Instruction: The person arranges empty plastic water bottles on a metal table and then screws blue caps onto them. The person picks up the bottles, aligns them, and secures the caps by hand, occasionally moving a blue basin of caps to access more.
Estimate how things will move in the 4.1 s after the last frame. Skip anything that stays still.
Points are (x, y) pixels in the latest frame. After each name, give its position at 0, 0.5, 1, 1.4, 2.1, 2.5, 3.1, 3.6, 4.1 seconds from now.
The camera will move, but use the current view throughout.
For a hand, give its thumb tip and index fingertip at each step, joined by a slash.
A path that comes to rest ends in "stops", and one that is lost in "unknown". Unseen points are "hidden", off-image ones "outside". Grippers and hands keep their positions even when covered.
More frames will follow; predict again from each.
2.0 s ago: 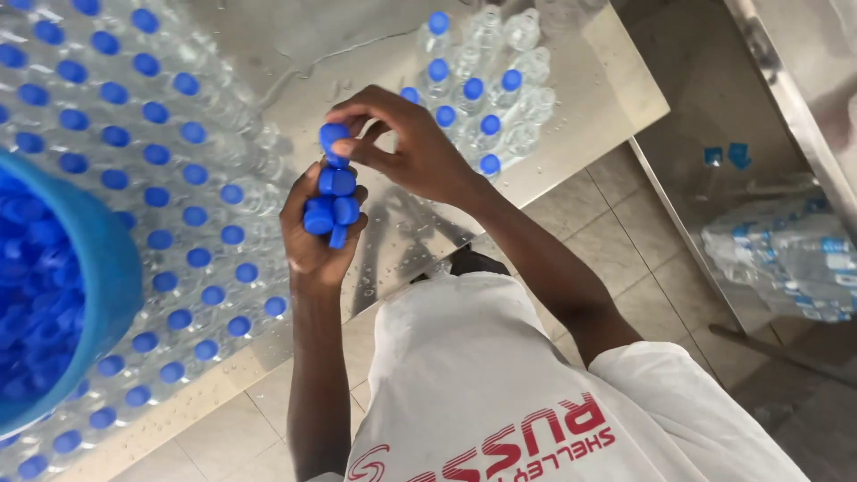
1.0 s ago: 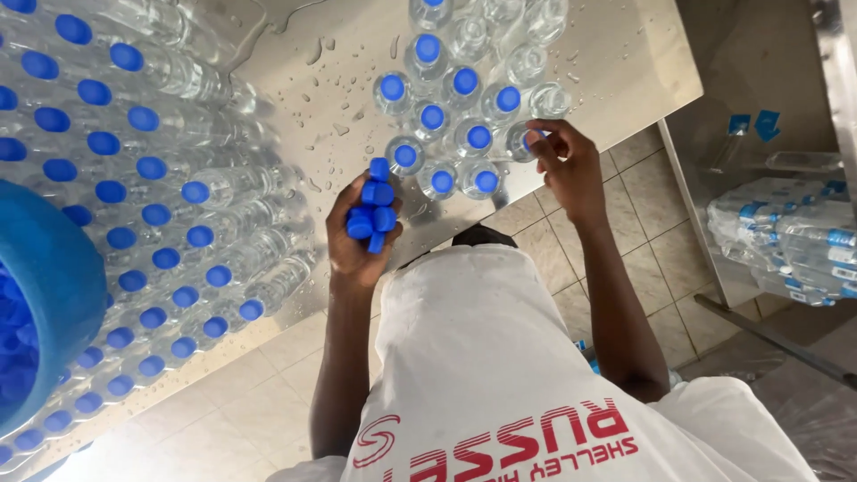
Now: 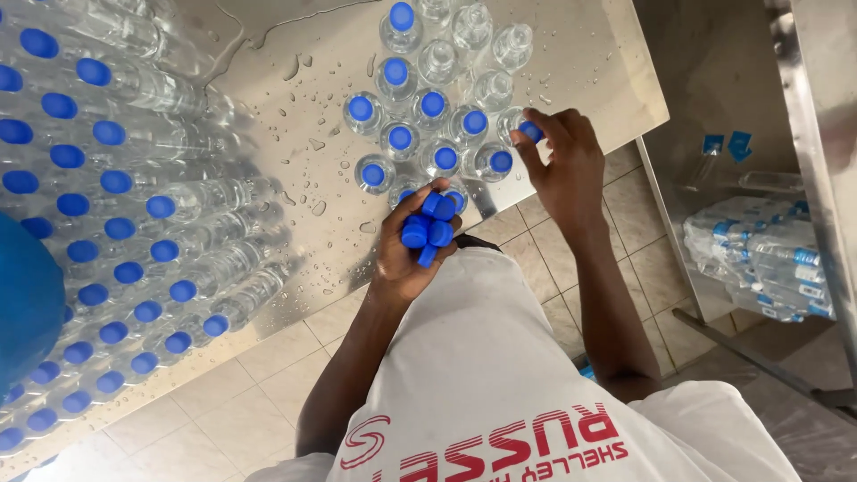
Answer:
bunch of blue bottle caps: (428, 226) (444, 207) (466, 190) (428, 196) (403, 208) (419, 188) (449, 178) (451, 172) (454, 162)
blue bottle cap: hidden hidden hidden (448, 218) (498, 81) (502, 87) stops
blue bottle cap: hidden hidden hidden hidden hidden hidden (466, 171) (517, 43) (519, 43)
left hand: (425, 190)/(445, 184) (433, 170)/(448, 168) (455, 157)/(472, 153) (409, 169)/(425, 161) (383, 182)/(395, 178) (398, 161)/(414, 159) (432, 145)/(449, 137) (436, 146)/(448, 138) (440, 137)/(459, 120)
right hand: (514, 133)/(527, 115) (526, 115)/(522, 109) (532, 120)/(538, 101) (448, 234)/(456, 217) (510, 74)/(497, 64) (500, 81)/(496, 73) (462, 194)/(456, 148) (509, 60)/(507, 27) (516, 33)/(512, 28)

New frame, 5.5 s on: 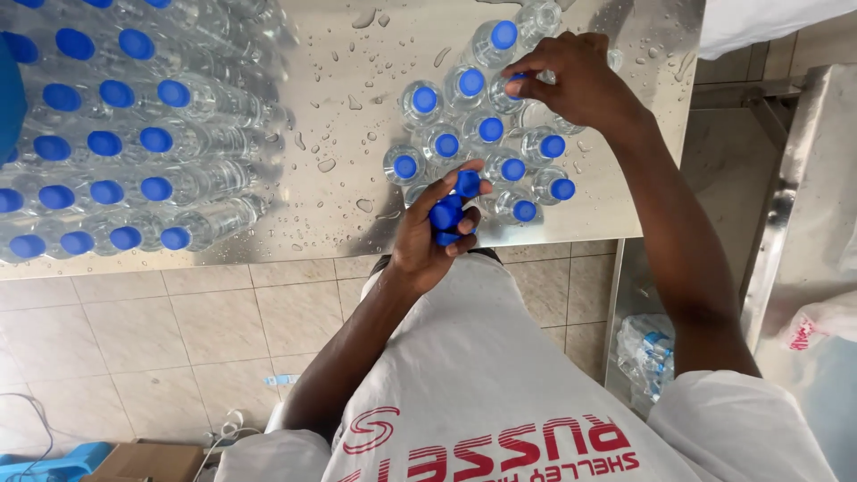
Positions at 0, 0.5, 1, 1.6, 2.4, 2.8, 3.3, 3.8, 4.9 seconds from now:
bunch of blue bottle caps: (453, 210) (456, 206) (463, 217) (452, 203) (396, 168) (405, 184) (412, 193) (407, 194) (393, 193)
blue bottle cap: (516, 86) (493, 79) stops
blue bottle cap: hidden (477, 177) (575, 118) (579, 62) (577, 69) (572, 79) stops
blue bottle cap: hidden hidden hidden hidden (464, 155) (464, 155) (453, 152) (461, 159) (519, 46)
left hand: (454, 176)/(481, 164) (474, 177)/(478, 160) (482, 174)/(498, 163) (459, 179)/(474, 160) (419, 154)/(427, 146) (425, 172)/(433, 156) (433, 180)/(440, 168) (428, 179)/(434, 168) (412, 183)/(418, 168)
right hand: (508, 92)/(504, 79) (507, 149)/(496, 112) (563, 140)/(558, 109) (566, 65)/(574, 59) (566, 66)/(564, 61) (485, 153)/(472, 151) (477, 170)/(464, 158) (468, 161)/(459, 156) (517, 53)/(507, 35)

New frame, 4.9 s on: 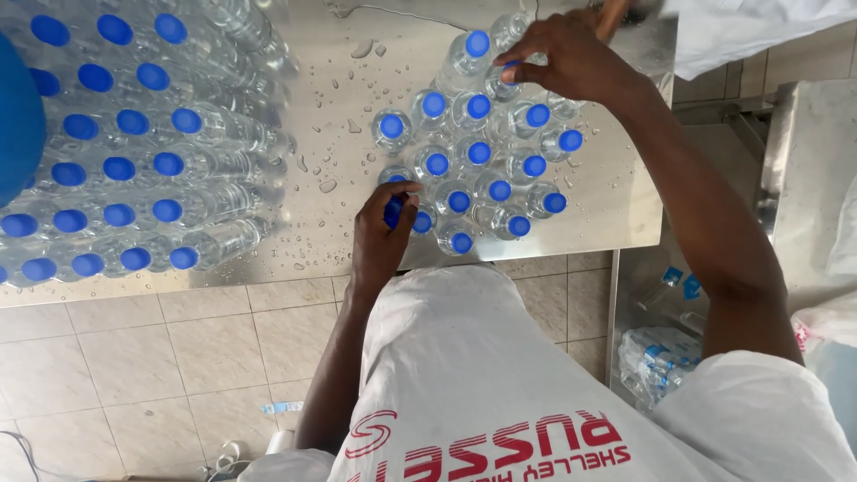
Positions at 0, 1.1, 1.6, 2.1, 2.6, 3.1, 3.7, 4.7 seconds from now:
bunch of blue bottle caps: (394, 210) (483, 226) hidden hidden hidden hidden hidden hidden
blue bottle cap: hidden (524, 160) (576, 90) (571, 87) (560, 94) stops
blue bottle cap: hidden hidden (495, 36) (504, 20) (506, 28) (499, 27) (499, 10) (499, 10)
blue bottle cap: hidden hidden hidden (457, 41) (459, 23) (456, 18) (588, 35) (570, 32)
left hand: (412, 201)/(417, 187) (488, 216)/(514, 168) (508, 52)/(509, 26) (508, 31)/(517, 20) (512, 36)/(517, 26) (520, 25)/outside (553, 49)/(549, 11) outside
right hand: (507, 79)/(497, 63) (530, 165)/(523, 141) (588, 81)/(576, 69) (568, 87)/(559, 81) (558, 86)/(548, 80) (560, 82)/(563, 62) (576, 51)/(584, 16) (566, 33)/(558, 25)

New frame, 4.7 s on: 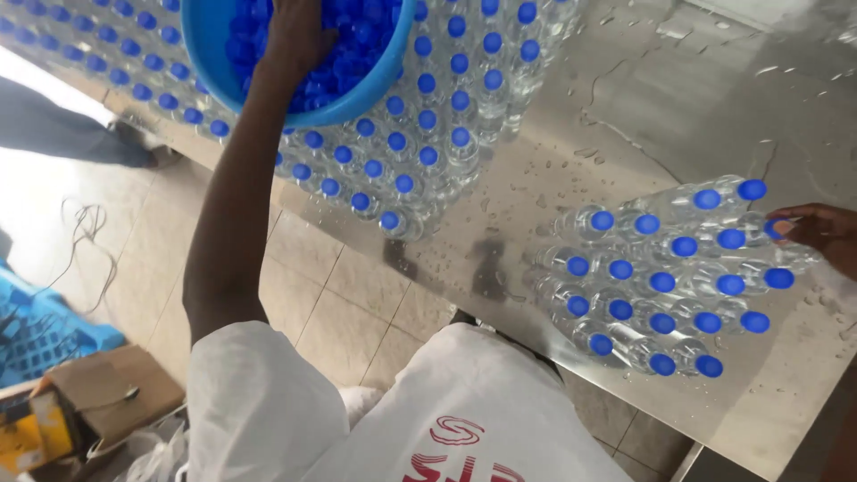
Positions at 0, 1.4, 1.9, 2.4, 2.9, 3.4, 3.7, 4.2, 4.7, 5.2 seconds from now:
blue bottle cap: (775, 228) (753, 213) stops
blue bottle cap: hidden (839, 312) (811, 316) outside (846, 298) (799, 297) (776, 293) (671, 240) stops
blue bottle cap: hidden hidden hidden hidden (810, 242) (740, 233) (791, 229) stops
clear plastic bottle with blue cap: (580, 225) (580, 225) (580, 225) (580, 225) (580, 225) (580, 225) (580, 225) (545, 211) (538, 209) (537, 219)
left hand: (328, 32)/outside (493, 215)/(497, 195) (354, 19)/outside unknown
right hand: (775, 227)/(769, 217) (787, 326)/(814, 294) (782, 322)/(803, 298) (800, 308)/(827, 291) (766, 291)/(768, 270) (753, 286)/(747, 277) (774, 286)/(764, 271) (648, 374)/(654, 359) (559, 261)/(567, 249) (533, 215)/(554, 205)

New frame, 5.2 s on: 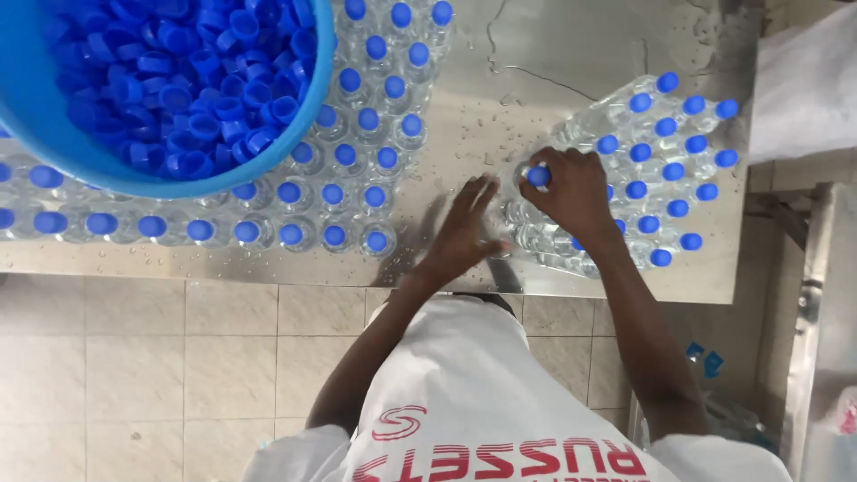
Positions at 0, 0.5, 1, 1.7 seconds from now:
clear plastic bottle with blue cap: (528, 185) (471, 189) (490, 199) (484, 234)
left hand: (512, 240)/(497, 179) (479, 222)/(458, 193) (503, 242)/(487, 196) (468, 282)/(491, 228)
right hand: (522, 182)/(537, 165) (537, 159)/(533, 135) (524, 171)/(504, 158) (538, 233)/(524, 202)

